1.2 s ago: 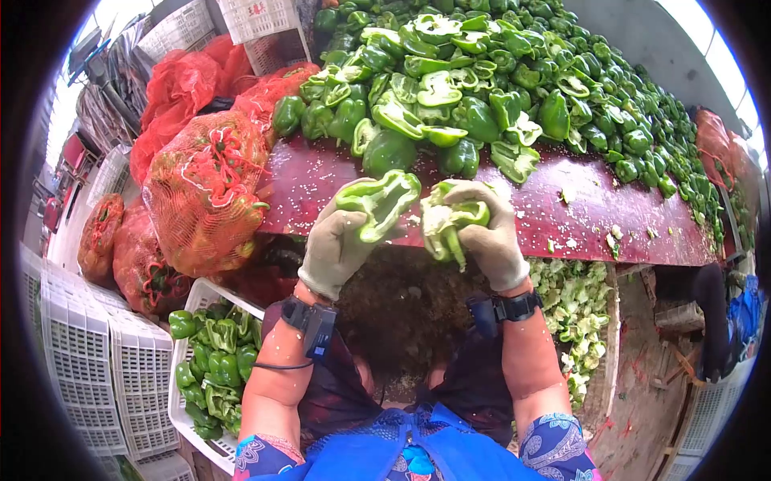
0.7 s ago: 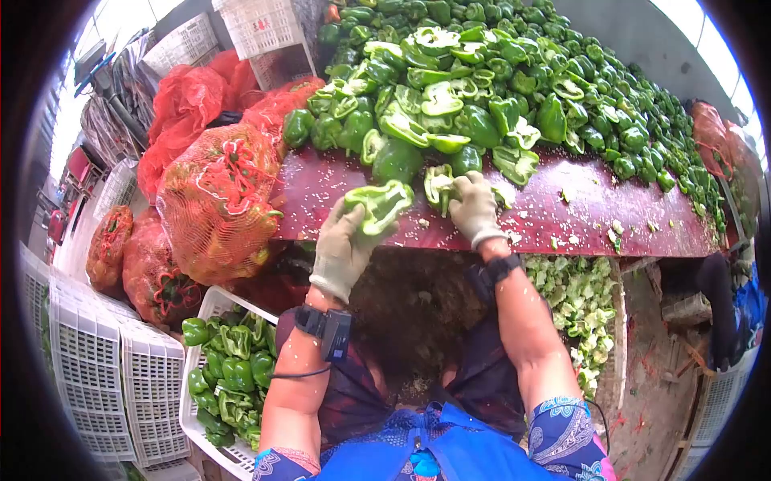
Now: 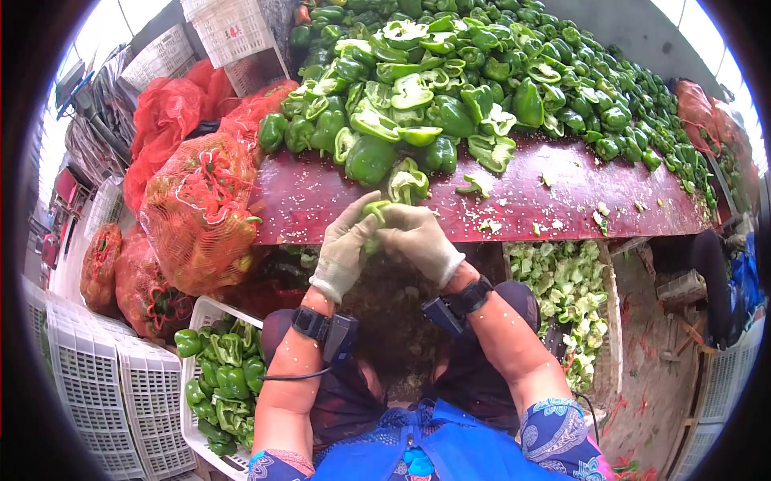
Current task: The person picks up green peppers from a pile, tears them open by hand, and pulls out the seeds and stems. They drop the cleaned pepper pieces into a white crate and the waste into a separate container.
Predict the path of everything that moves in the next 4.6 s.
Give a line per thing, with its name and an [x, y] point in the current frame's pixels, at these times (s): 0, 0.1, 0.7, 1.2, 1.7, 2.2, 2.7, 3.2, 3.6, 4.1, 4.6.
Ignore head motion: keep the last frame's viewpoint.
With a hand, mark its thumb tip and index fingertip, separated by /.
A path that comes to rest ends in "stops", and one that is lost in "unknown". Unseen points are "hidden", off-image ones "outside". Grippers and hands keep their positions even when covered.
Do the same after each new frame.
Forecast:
large green pepper half: [407, 184] [407, 184] [400, 178] [359, 219] [360, 220] [364, 214] [371, 202] [367, 221] [410, 182] [385, 223] [387, 229]
pepper seed core with stem: [406, 189] [406, 189] [387, 197] [371, 203] [371, 205] [516, 213] hidden hidden hidden hidden hidden
left hand: [375, 219]/[380, 198] [380, 222]/[385, 203] [189, 328]/[171, 312] [348, 195]/[379, 199] [345, 204]/[362, 186] [358, 233]/[354, 176] [363, 202]/[367, 177] [368, 210]/[362, 195] [327, 198]/[318, 178] [366, 223]/[356, 197] [371, 234]/[378, 211]
right hand: [378, 234]/[374, 228] [380, 233]/[381, 234] [409, 203]/[394, 188] [383, 228]/[367, 214] [385, 220]/[371, 203] [494, 176]/[479, 192] [381, 241]/[374, 235] [381, 226]/[372, 213] [441, 186]/[441, 155] [410, 204]/[410, 199] [408, 214]/[406, 213]

